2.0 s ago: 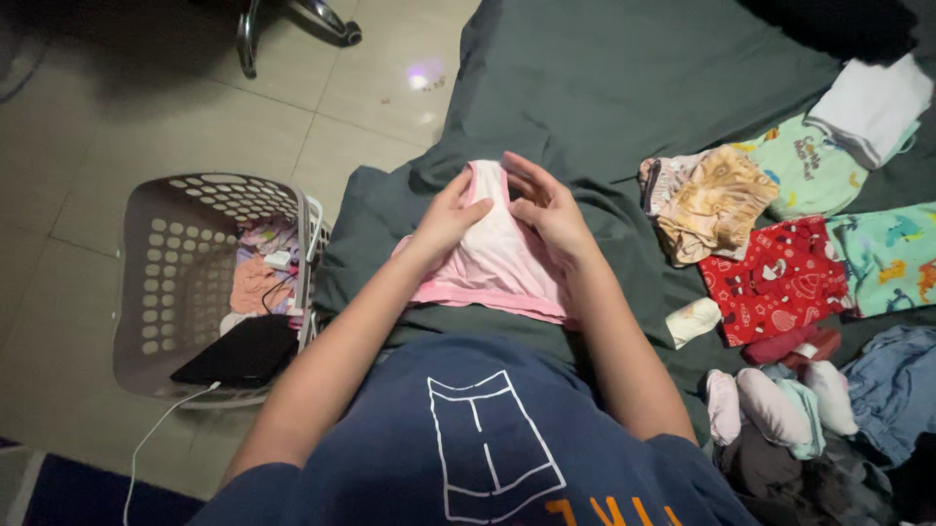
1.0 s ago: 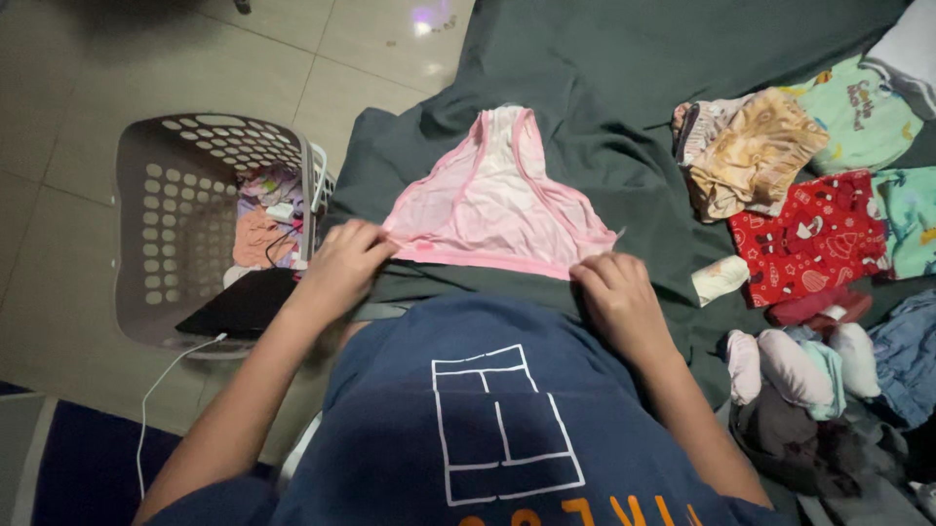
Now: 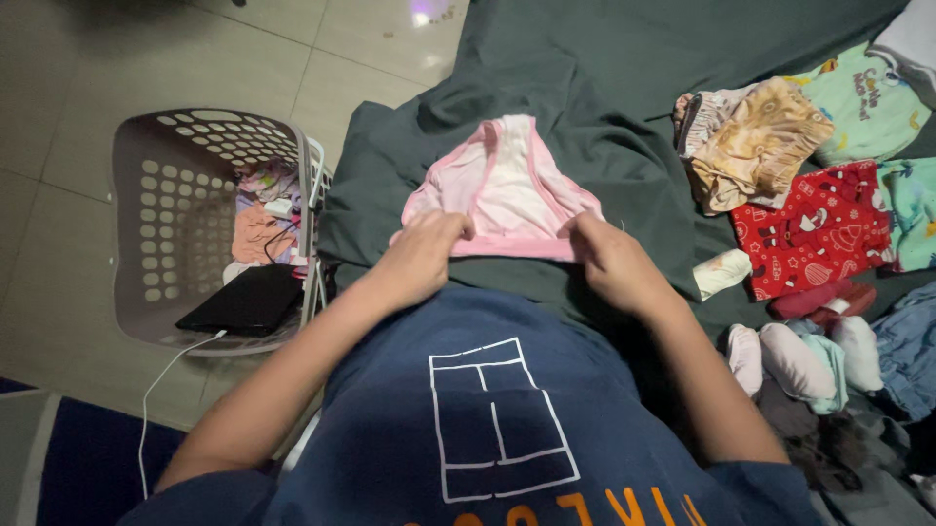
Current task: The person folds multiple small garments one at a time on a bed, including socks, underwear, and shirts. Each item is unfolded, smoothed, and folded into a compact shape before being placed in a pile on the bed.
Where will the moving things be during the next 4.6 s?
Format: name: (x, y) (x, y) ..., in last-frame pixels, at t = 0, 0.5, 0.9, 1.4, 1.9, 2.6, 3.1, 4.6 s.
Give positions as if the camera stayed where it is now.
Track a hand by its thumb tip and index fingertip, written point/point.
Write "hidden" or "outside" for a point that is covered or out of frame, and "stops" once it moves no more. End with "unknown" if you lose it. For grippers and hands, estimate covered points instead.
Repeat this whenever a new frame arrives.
pink underwear: (509, 197) (514, 201) (512, 193) (513, 192) (511, 179) (505, 171) (497, 159) (479, 206)
left hand: (439, 249)/(463, 230) (473, 270)/(481, 245) (461, 234)/(468, 224) (470, 258)/(483, 234) (464, 206)/(472, 188) (465, 205)/(478, 191) (465, 195)/(480, 175) (473, 215)/(462, 187)
right hand: (588, 256)/(567, 234) (558, 270)/(555, 254) (571, 246)/(559, 229) (537, 262)/(533, 246) (550, 188)/(551, 183) (543, 204)/(526, 188) (535, 191)/(522, 180) (517, 234)/(507, 202)

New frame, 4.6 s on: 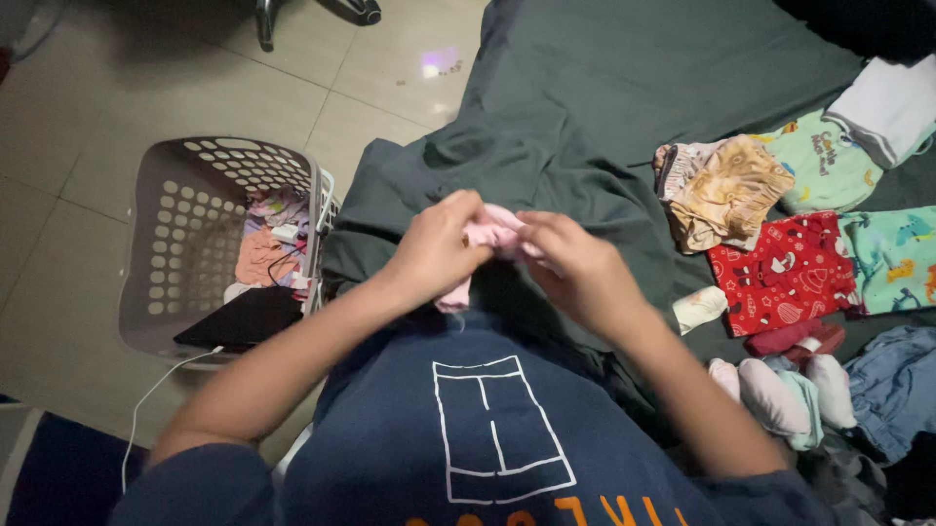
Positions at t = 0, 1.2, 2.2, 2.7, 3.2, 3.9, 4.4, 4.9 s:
pink underwear: (494, 237) (518, 251) (528, 260) (523, 263) (527, 254) (520, 236) (527, 237) (518, 226)
left hand: (487, 246)/(478, 221) (501, 281)/(517, 267) (531, 293)/(515, 245) (507, 263)/(511, 255) (524, 254)/(526, 232) (501, 246)/(508, 228) (522, 243)/(524, 220) (495, 212)/(502, 204)
right hand: (529, 263)/(520, 234) (548, 243)/(540, 241) (547, 260)/(550, 260) (527, 279)/(535, 264) (539, 257)/(547, 243) (526, 270)/(527, 248) (542, 224)/(553, 217) (533, 249)/(544, 229)

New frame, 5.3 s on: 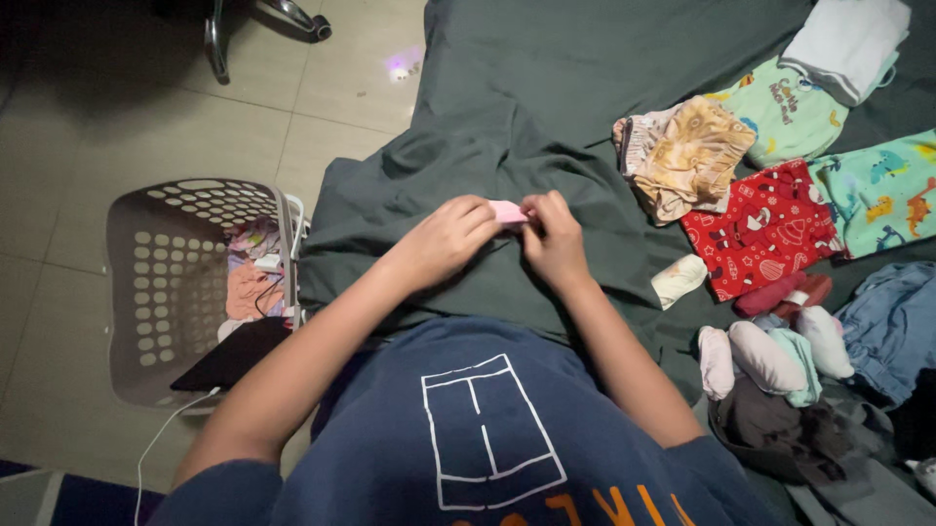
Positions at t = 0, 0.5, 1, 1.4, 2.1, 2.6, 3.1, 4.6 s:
pink underwear: (505, 213) (489, 209) (475, 184) (489, 210) (482, 231) (480, 218) (861, 299) hidden
left hand: (484, 247)/(492, 230) (465, 218)/(474, 195) (461, 176)/(462, 165) (475, 217)/(459, 197) (471, 220)/(463, 209) (460, 206)/(451, 193) (749, 306)/(769, 285) (295, 314)/(287, 308)
right hand: (527, 222)/(526, 209) (509, 219)/(508, 210) (488, 197)/(485, 167) (507, 209)/(520, 191) (497, 225)/(517, 217) (468, 243)/(491, 199) (789, 293)/(802, 288) (295, 293)/(291, 291)

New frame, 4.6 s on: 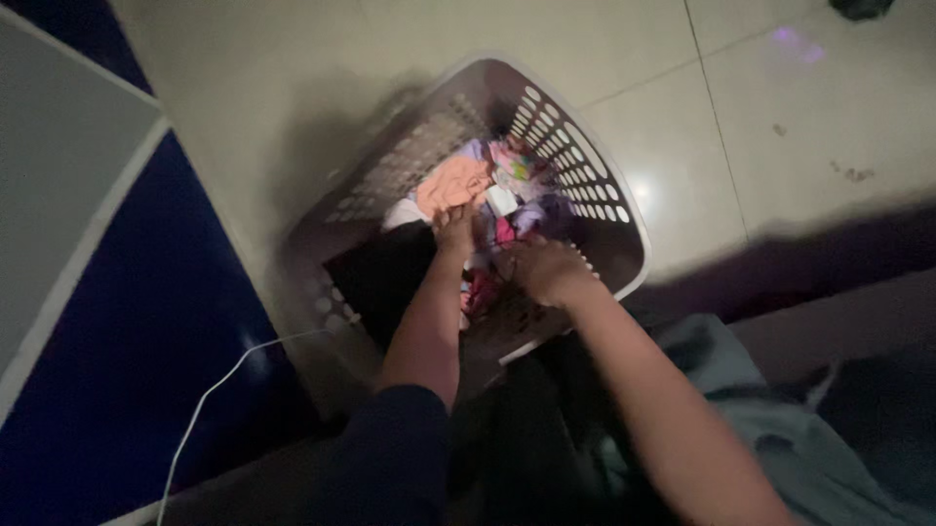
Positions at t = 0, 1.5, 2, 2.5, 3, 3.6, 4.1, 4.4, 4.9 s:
peach sleeveless top: (453, 184) outside outside outside outside outside outside outside outside
left hand: (473, 219)/(470, 202) (815, 358)/(860, 341) outside (802, 395)/(839, 356) (835, 424)/(889, 390) (815, 422)/(864, 405) outside (597, 487)/(627, 483) outside
right hand: (526, 271)/(518, 252) outside outside outside outside outside outside outside outside

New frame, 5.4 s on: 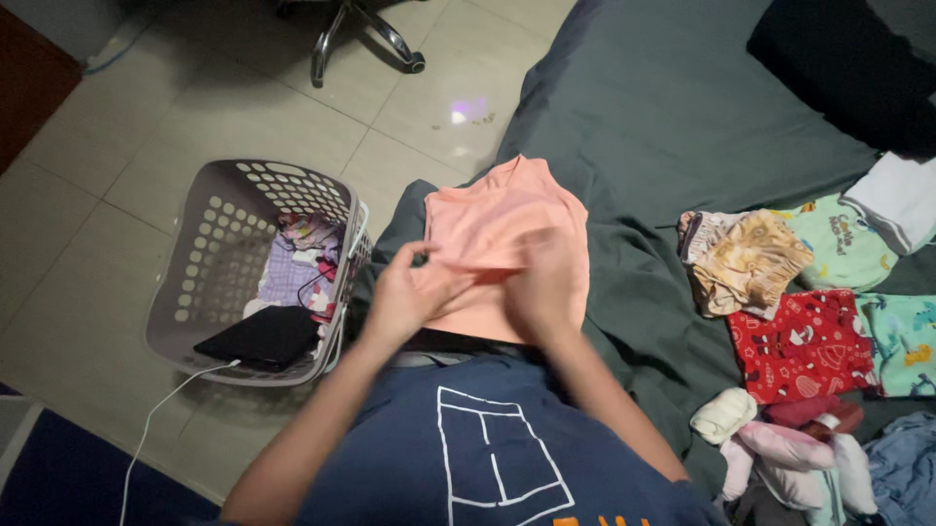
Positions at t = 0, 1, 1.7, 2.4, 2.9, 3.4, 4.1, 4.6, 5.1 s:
peach sleeveless top: (505, 248) (315, 218) (262, 303) (284, 357) (281, 281) (257, 251) (410, 201) (482, 295) (485, 287)
left hand: (457, 284)/(433, 258) (309, 327)/(293, 305) (184, 353)/(175, 345) (188, 363)/(201, 349) (172, 349)/(175, 335) (116, 324)/(112, 312) (278, 286)/(273, 279) (388, 255)/(384, 262) (426, 185)/(419, 192)
right hand: (517, 271)/(521, 250) (380, 261)/(374, 240) (374, 267)/(357, 264) (372, 354)/(364, 365) (392, 239)/(376, 234) (386, 207)/(369, 209) (590, 206)/(572, 201) (566, 241)/(569, 240) (519, 184)/(518, 186)

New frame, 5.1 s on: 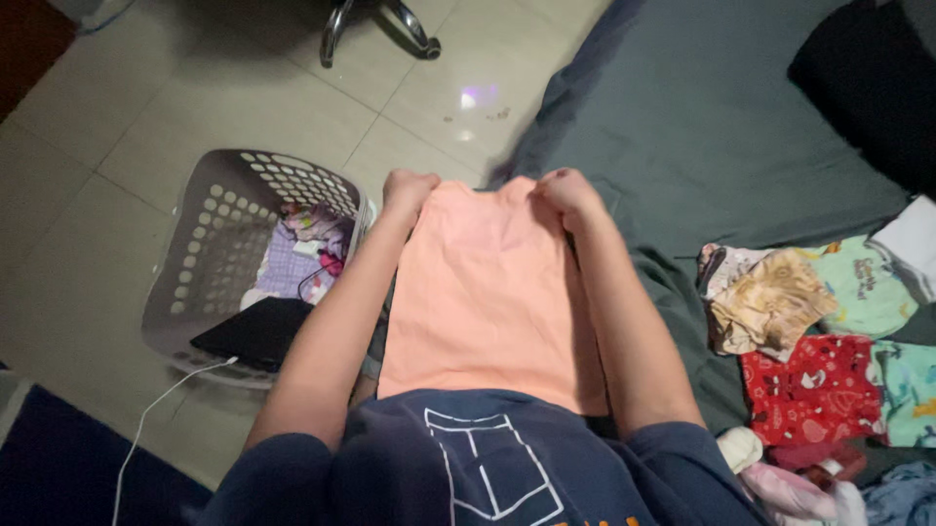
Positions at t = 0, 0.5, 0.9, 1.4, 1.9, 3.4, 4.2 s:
peach sleeveless top: (490, 292) (495, 282) (495, 285) (544, 190) (515, 276) (522, 249) (667, 309)
left hand: (437, 180)/(429, 186) (426, 174)/(400, 164) (420, 255)/(415, 265) (390, 198)/(391, 195) (418, 305)/(411, 309) (480, 319)/(498, 241) (622, 317)/(674, 266)
right hand: (535, 187)/(534, 188) (587, 175)/(587, 167) (576, 266)/(580, 279) (689, 239)/(692, 243) (600, 330)/(608, 330) (481, 341)/(480, 243) (790, 331)/(799, 310)

